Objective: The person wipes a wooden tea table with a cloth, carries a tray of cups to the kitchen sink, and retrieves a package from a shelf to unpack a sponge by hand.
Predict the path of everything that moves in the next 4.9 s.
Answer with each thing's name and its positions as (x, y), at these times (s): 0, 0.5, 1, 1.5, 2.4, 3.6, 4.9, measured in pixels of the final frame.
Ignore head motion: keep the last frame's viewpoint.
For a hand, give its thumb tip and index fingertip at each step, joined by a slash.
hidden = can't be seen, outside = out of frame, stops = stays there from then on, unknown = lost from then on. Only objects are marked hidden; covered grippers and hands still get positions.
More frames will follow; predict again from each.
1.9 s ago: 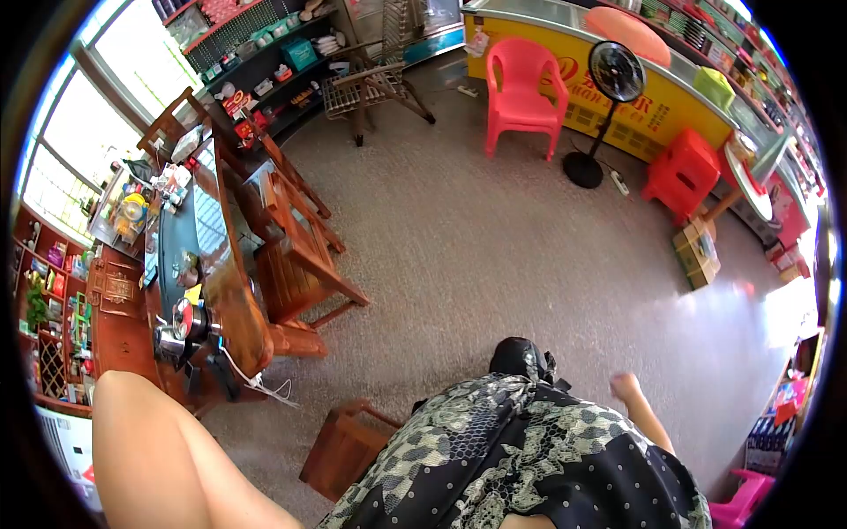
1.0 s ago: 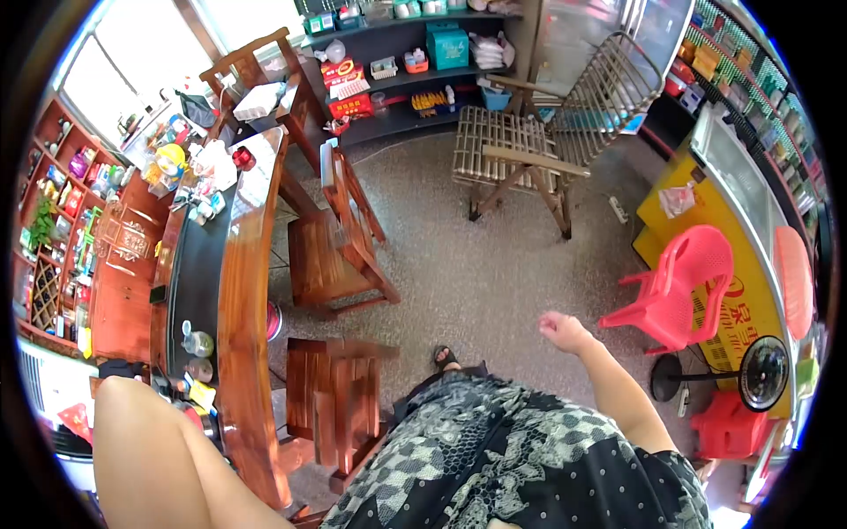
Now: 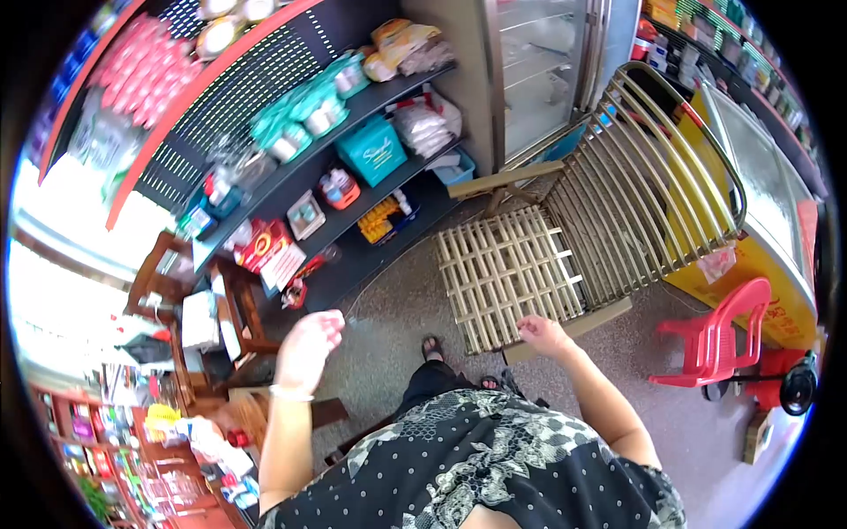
clear plastic bag of white sponges: (450, 167) (450, 167) (448, 161) (446, 166) (417, 204) (456, 252) (449, 253)
left hand: (315, 324)/(329, 319) (420, 193)/(420, 200) (435, 163)/(418, 170) (426, 165)/(426, 169) (380, 215)/(387, 212) (409, 239)/(427, 209) (397, 223)/(417, 207)
right hand: (523, 331)/(522, 326) (489, 276)/(509, 268) (471, 267)/(500, 251) (471, 269)/(500, 255) (434, 190)/(429, 184) (427, 232)/(451, 205) (414, 216)/(427, 198)

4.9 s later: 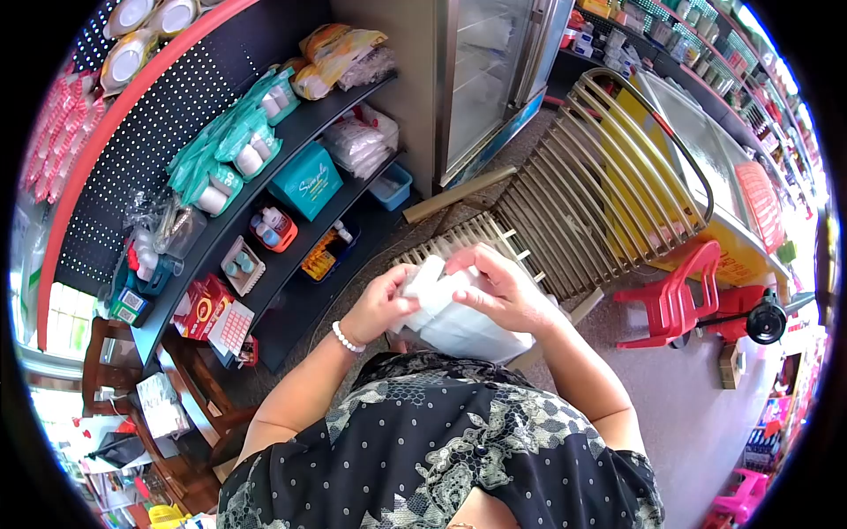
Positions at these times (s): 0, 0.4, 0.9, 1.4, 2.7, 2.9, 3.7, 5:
clear plastic bag of white sponges: (470, 315) (476, 310) (488, 320) (471, 314) (420, 282) (412, 277) (398, 185) hidden
white sponge: hidden hidden (452, 302) (449, 314) (459, 304) (454, 297) (394, 208) (595, 474)
left hand: (416, 301)/(427, 271) (428, 303)/(435, 264) (433, 339)/(444, 277) (434, 320)/(445, 282) (388, 279)/(402, 262) (397, 271)/(404, 252) (362, 203)/(354, 202) (518, 336)/(519, 330)
right hand: (456, 300)/(458, 270) (459, 302)/(460, 269) (468, 310)/(458, 286) (467, 326)/(462, 299) (481, 295)/(478, 287) (474, 288)/(475, 279) (411, 214)/(417, 200) (599, 471)/(599, 470)

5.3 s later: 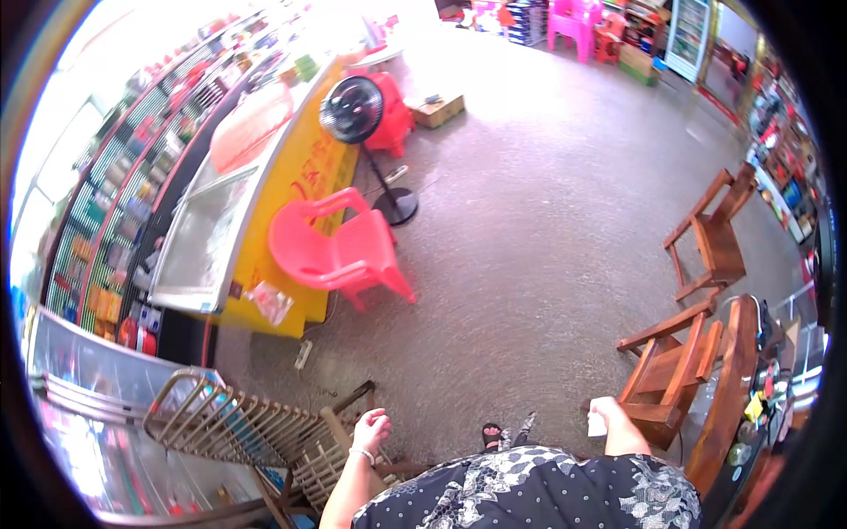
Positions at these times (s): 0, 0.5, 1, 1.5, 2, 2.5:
white sponge: (597, 422) (608, 337) (655, 249) (676, 191) (704, 158) (746, 159)
left hand: (386, 417)/(383, 410) (389, 384)/(386, 383) (538, 143)/(538, 143) (561, 133)/(561, 135) (647, 108)/(645, 110) (684, 124)/(685, 124)
right hand: (590, 410)/(587, 409) (597, 331)/(598, 336) (631, 338)/(632, 340) (672, 185)/(677, 191) (701, 153)/(705, 162) (745, 154)/(747, 162)

